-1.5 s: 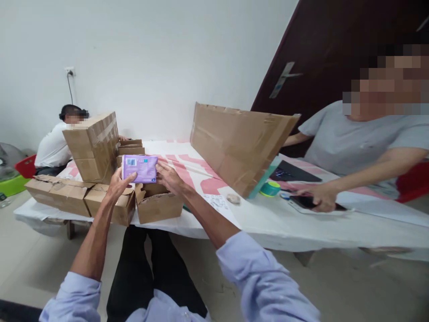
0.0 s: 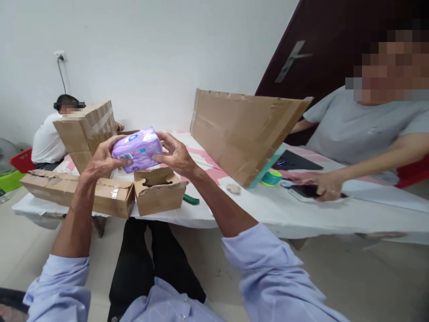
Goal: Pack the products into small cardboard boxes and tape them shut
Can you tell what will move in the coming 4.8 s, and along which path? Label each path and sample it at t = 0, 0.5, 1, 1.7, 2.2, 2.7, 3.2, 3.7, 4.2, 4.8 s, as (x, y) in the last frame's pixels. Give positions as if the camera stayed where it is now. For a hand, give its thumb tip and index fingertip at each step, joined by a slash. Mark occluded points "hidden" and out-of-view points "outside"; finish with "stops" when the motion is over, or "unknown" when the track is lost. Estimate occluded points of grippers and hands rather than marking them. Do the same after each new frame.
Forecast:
purple soft packet: (137, 149) (132, 160) (137, 166) (134, 170) (134, 170) (140, 158) hidden hidden hidden hidden
small open cardboard box: (160, 191) (161, 190) (165, 190) (166, 166) (170, 168) (174, 170) (139, 166) (141, 154) (139, 142) (134, 148)
left hand: (131, 162)/(127, 139) (126, 166)/(125, 156) (133, 175)/(133, 166) (130, 187)/(129, 188) unknown
right hand: (151, 158)/(149, 136) (171, 176)/(170, 176) (180, 170)/(180, 173) (183, 160)/(188, 166) unknown

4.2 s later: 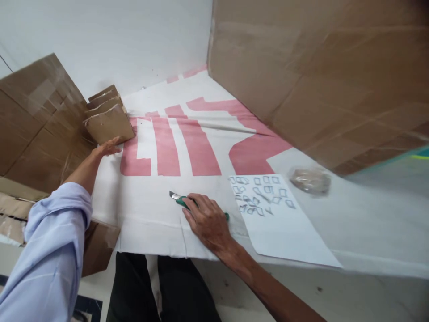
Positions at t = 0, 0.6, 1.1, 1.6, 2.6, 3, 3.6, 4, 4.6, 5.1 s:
small open cardboard box: (111, 123) (99, 141) stops
small taped cardboard box: (99, 246) (79, 243) (119, 233) (130, 229) (112, 246) (114, 244) (102, 238) (107, 236) stops
left hand: (123, 151)/(121, 138) (51, 262)/(78, 205) (108, 261)/(103, 205) (101, 275)/(91, 218) (110, 290)/(80, 249) (109, 292)/(80, 249) (99, 288)/(72, 244) (91, 286)/(68, 237) (86, 280)/(65, 234) (89, 272)/(65, 232)
right hand: (187, 207)/(180, 201) (187, 210)/(182, 205) (154, 212)/(153, 202) (147, 230)/(151, 205) (87, 268)/(97, 264) (96, 264)/(106, 261) (80, 256)/(87, 249) (61, 267)/(75, 255) (280, 198)/(269, 203) (278, 197)/(268, 198)

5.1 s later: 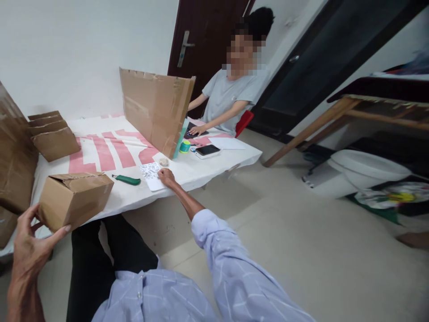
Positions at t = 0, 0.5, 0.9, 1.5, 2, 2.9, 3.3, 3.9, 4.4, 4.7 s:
small taped cardboard box: (76, 200) (77, 202) (82, 204) (80, 215) (79, 219) (85, 216) (85, 218) (85, 217) (84, 216) (83, 211)
green utility knife: (127, 180) (127, 180) (127, 180) (127, 180) (120, 188) (98, 179) (76, 200) (69, 204) (86, 192) (116, 172)
left hand: (66, 222)/(40, 202) (68, 228)/(40, 206) (72, 234)/(43, 214) (63, 252)/(35, 221) (60, 249)/(36, 236) (65, 244)/(49, 224) (67, 244)/(49, 224) (66, 241)/(49, 221) (66, 241)/(50, 221) (65, 233)/(48, 211)
right hand: (160, 173)/(158, 176) (160, 175)/(158, 177) (160, 180)/(160, 181) (161, 181)/(159, 182) (113, 189)/(115, 186) (96, 184)/(96, 184) (69, 205)/(70, 204) (62, 210)/(69, 203) (76, 200)/(87, 190) (109, 175)/(113, 173)

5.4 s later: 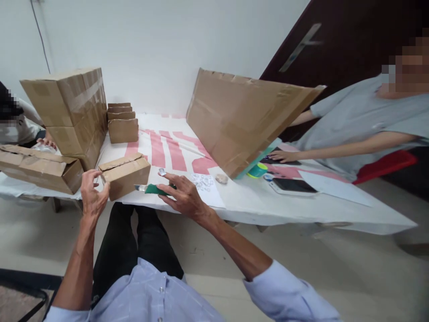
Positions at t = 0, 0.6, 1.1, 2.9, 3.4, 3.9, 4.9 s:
green utility knife: (154, 190) (146, 206) (169, 186) (179, 187) stops
small white sticker: (99, 182) (150, 192) (143, 186) hidden hidden hidden hidden
left hand: (108, 183)/(104, 174) (154, 192)/(149, 191) (142, 185)/(139, 188) unknown
right hand: (160, 193)/(156, 188) (155, 208)/(150, 206) (171, 186)/(171, 183) (221, 181)/(216, 183) (220, 182)/(217, 181) (220, 183)/(216, 184) (140, 177)/(140, 168)

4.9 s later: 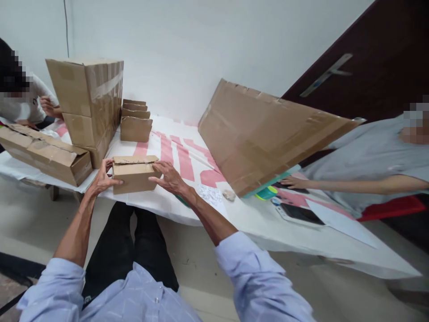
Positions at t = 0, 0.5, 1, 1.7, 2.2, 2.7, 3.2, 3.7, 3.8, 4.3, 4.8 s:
small taped cardboard box: (135, 174) (136, 184) (139, 192) (139, 195) (140, 196) (140, 196) (139, 195) (140, 189) (140, 189) (142, 188) (140, 193)
green utility knife: (182, 199) (182, 199) (182, 199) (182, 199) (182, 191) (182, 185) (164, 193) (188, 182) (188, 176) (186, 184) (184, 193)
left hand: (124, 182)/(114, 162) (121, 197)/(116, 175) (123, 204)/(119, 175) (124, 199)/(121, 181) (125, 202)/(121, 181) (126, 201)/(121, 182) (127, 201)/(121, 182) (127, 203)/(118, 174) (128, 205)/(118, 173) (113, 184)/(116, 173) (128, 212)/(118, 173)
right hand: (149, 178)/(149, 169) (151, 187)/(150, 175) (152, 196)/(155, 182) (154, 200)/(156, 189) (174, 188)/(173, 187) (184, 188)/(183, 188) (166, 195)/(166, 192) (182, 182)/(182, 182) (183, 179)/(183, 179) (170, 177)/(166, 176) (152, 206)/(151, 210)

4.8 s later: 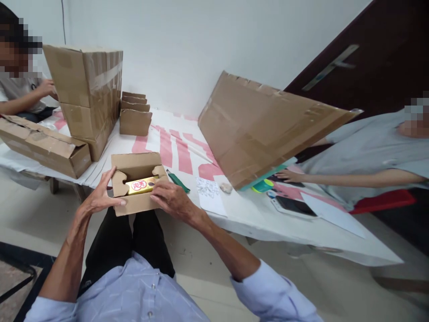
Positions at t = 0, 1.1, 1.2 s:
small taped cardboard box: (138, 183) (134, 164) (132, 164)
yellow snack box: (141, 185) (163, 151) (162, 158)
left hand: (126, 201)/(117, 165) (129, 166)/(122, 147) (125, 161)/(116, 146)
right hand: (150, 196)/(149, 200) (176, 139)/(168, 133) (175, 143)/(166, 140)

